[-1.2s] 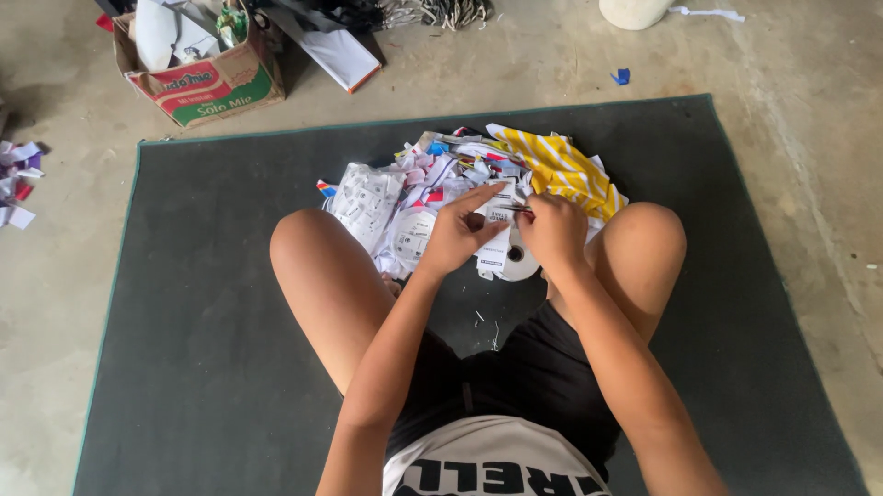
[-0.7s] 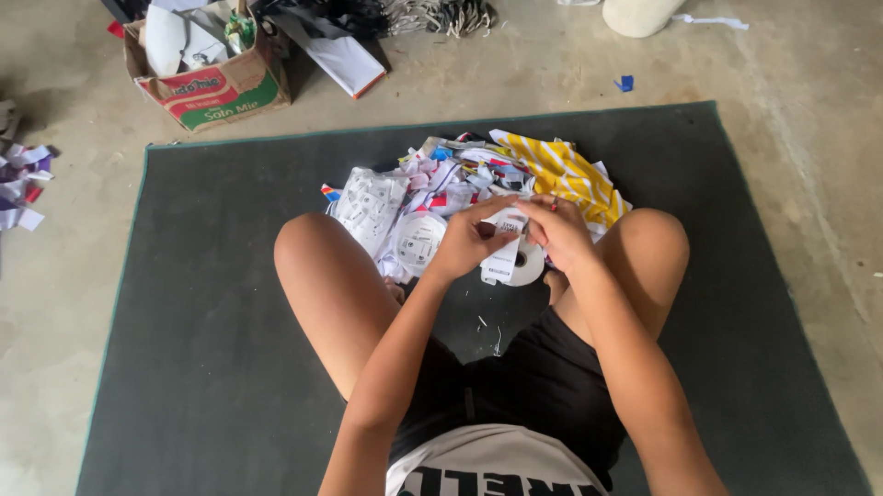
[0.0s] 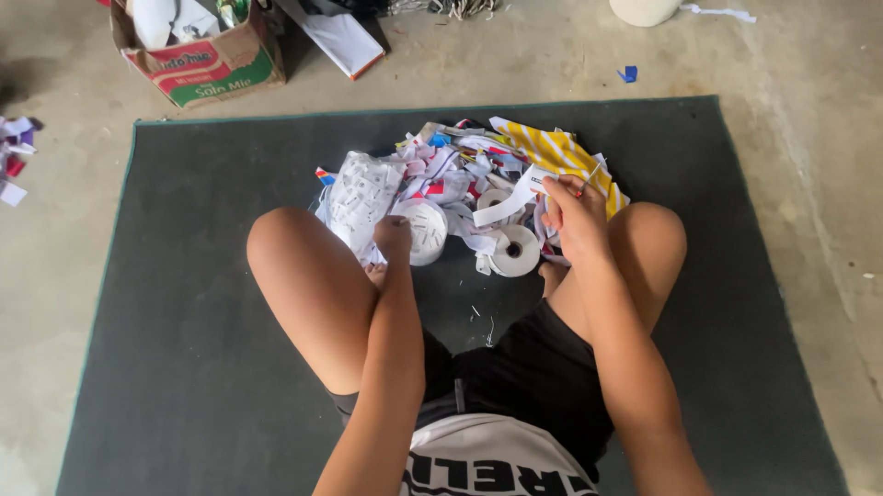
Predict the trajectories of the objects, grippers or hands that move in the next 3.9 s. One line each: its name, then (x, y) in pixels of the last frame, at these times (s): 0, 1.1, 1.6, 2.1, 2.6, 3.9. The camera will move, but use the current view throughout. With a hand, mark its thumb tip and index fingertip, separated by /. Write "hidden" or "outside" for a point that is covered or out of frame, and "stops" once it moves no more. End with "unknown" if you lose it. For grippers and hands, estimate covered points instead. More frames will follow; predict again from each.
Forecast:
white printed label strip: (512, 203) (512, 210) (496, 196) (483, 206) (484, 216) (496, 231)
small thread snips: (573, 189) (569, 193) (553, 207) (536, 223) (536, 202) (521, 201)
left hand: (404, 220)/(403, 219) (431, 189)/(424, 185) (483, 184)/(478, 152) (483, 195)/(476, 161) (491, 210)/(487, 179) (506, 230)/(505, 186)
right hand: (544, 180)/(551, 187) (539, 185)/(544, 190) (501, 210)/(507, 214) (507, 236)/(509, 228) (532, 212)/(539, 192) (523, 211)/(523, 189)

